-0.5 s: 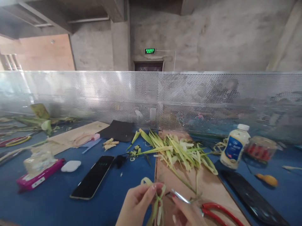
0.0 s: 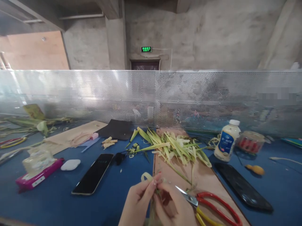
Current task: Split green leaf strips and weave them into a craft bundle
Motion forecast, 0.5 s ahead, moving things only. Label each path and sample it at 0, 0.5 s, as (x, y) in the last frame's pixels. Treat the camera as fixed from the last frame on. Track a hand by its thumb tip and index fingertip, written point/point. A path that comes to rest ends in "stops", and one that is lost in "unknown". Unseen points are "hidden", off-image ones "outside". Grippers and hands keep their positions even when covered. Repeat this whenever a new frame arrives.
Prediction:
left hand: (158, 181)/(163, 179) (160, 186)/(163, 191)
right hand: (158, 194)/(156, 191) (163, 193)/(162, 192)

